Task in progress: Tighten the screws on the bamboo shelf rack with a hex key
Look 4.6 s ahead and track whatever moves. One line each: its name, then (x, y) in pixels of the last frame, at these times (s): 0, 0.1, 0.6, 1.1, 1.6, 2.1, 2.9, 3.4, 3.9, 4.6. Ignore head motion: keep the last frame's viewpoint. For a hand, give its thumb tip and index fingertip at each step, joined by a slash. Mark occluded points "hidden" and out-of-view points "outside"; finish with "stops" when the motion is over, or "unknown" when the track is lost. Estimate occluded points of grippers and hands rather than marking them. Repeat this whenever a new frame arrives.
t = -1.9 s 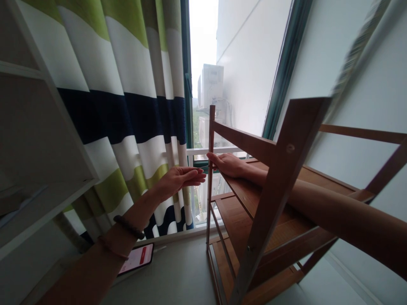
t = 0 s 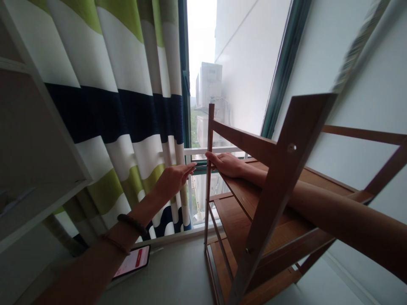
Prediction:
left hand: (197, 172)/(199, 165) (196, 169)/(199, 165) (196, 166)/(198, 161) (191, 164)/(199, 165) (203, 173)/(209, 175) (200, 164)/(205, 173) (207, 166)/(206, 172) (206, 168)/(206, 173) (201, 165)/(201, 172) (201, 165)/(195, 162)

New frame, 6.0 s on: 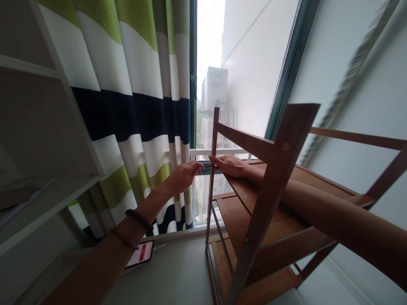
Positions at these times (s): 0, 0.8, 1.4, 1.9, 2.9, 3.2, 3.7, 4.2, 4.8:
metal hex key: (204, 166) (208, 163) (207, 164) (207, 166) (203, 178) (210, 197) (228, 248) (239, 243) (240, 235)
left hand: (203, 169)/(205, 171) (209, 168)/(212, 167) (209, 168)/(211, 167) (206, 169)/(210, 169) (201, 180)/(204, 183) (210, 201)/(210, 203) (225, 248)/(229, 244) (234, 259)/(233, 241) (232, 243)/(233, 237)

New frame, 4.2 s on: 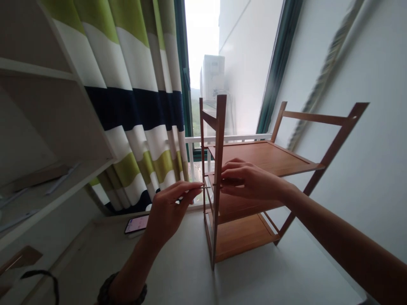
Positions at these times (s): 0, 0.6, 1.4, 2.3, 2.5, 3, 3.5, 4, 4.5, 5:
metal hex key: (205, 187) (206, 183) (208, 209) (210, 185) (209, 192) (209, 199) (210, 190) (210, 189) (211, 188) (208, 186)
left hand: (200, 194)/(202, 187) (199, 186)/(202, 184) (213, 197)/(216, 182) (214, 188)/(213, 186) (204, 186)/(212, 188) (208, 190)/(207, 195) (209, 185)/(210, 188) (211, 192)/(215, 187) (211, 192)/(214, 189) (215, 189)/(212, 185)

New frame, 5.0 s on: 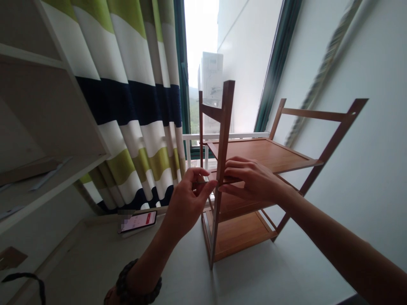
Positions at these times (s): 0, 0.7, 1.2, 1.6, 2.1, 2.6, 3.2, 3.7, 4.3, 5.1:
metal hex key: (207, 180) (210, 183) (210, 183) (210, 183) (209, 183) (211, 185) (215, 187) (195, 176) (192, 175) (190, 173)
left hand: (215, 184)/(211, 180) (207, 180)/(193, 205) (210, 182)/(191, 200) (206, 183)/(185, 202) (205, 187)/(198, 196) (200, 178)/(198, 199) (209, 186)/(210, 198) (190, 174)/(178, 193) (184, 176)/(188, 190) (179, 172)/(190, 173)
right hand: (223, 192)/(222, 186) (223, 192)/(222, 186) (223, 192)/(221, 184) (223, 192)/(221, 185) (223, 192)/(221, 185) (231, 192)/(223, 187) (230, 197)/(229, 189) (203, 186)/(208, 180) (200, 184)/(204, 178) (200, 182)/(204, 178)

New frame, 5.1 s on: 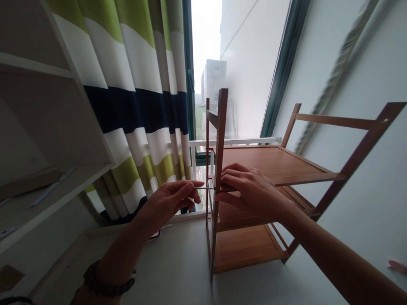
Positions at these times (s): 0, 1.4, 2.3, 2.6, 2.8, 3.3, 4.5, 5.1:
left hand: (192, 187)/(202, 187) (194, 195)/(199, 187) (190, 195)/(200, 191) (193, 199)/(199, 189) (194, 197)/(199, 191) (196, 191)/(198, 194) (195, 190)/(201, 186) (190, 196)/(201, 190)

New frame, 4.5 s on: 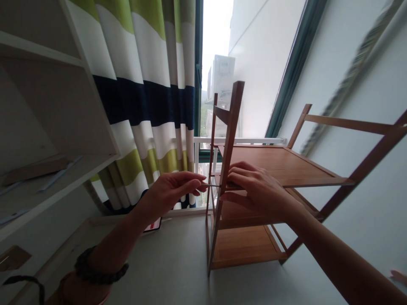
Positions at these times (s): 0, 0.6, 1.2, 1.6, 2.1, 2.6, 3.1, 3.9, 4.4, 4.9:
metal hex key: (209, 185) (209, 186) (211, 186) (210, 187) (211, 187) (214, 187) (200, 172) (202, 145) stops
left hand: (200, 184)/(206, 180) (194, 190)/(206, 184) (197, 191)/(208, 182) (200, 186)/(205, 189) (195, 193)/(207, 187) (200, 196)/(209, 190) (191, 172)/(195, 168) (200, 144)/(198, 144) (200, 141)/(201, 143) (203, 144)/(203, 144)
right hand: (224, 199)/(222, 189) (224, 200)/(223, 189) (224, 200)/(222, 189) (224, 199)/(222, 189) (224, 201)/(224, 191) (224, 200)/(224, 191) (234, 194)/(223, 183) (208, 150)/(217, 152) stops

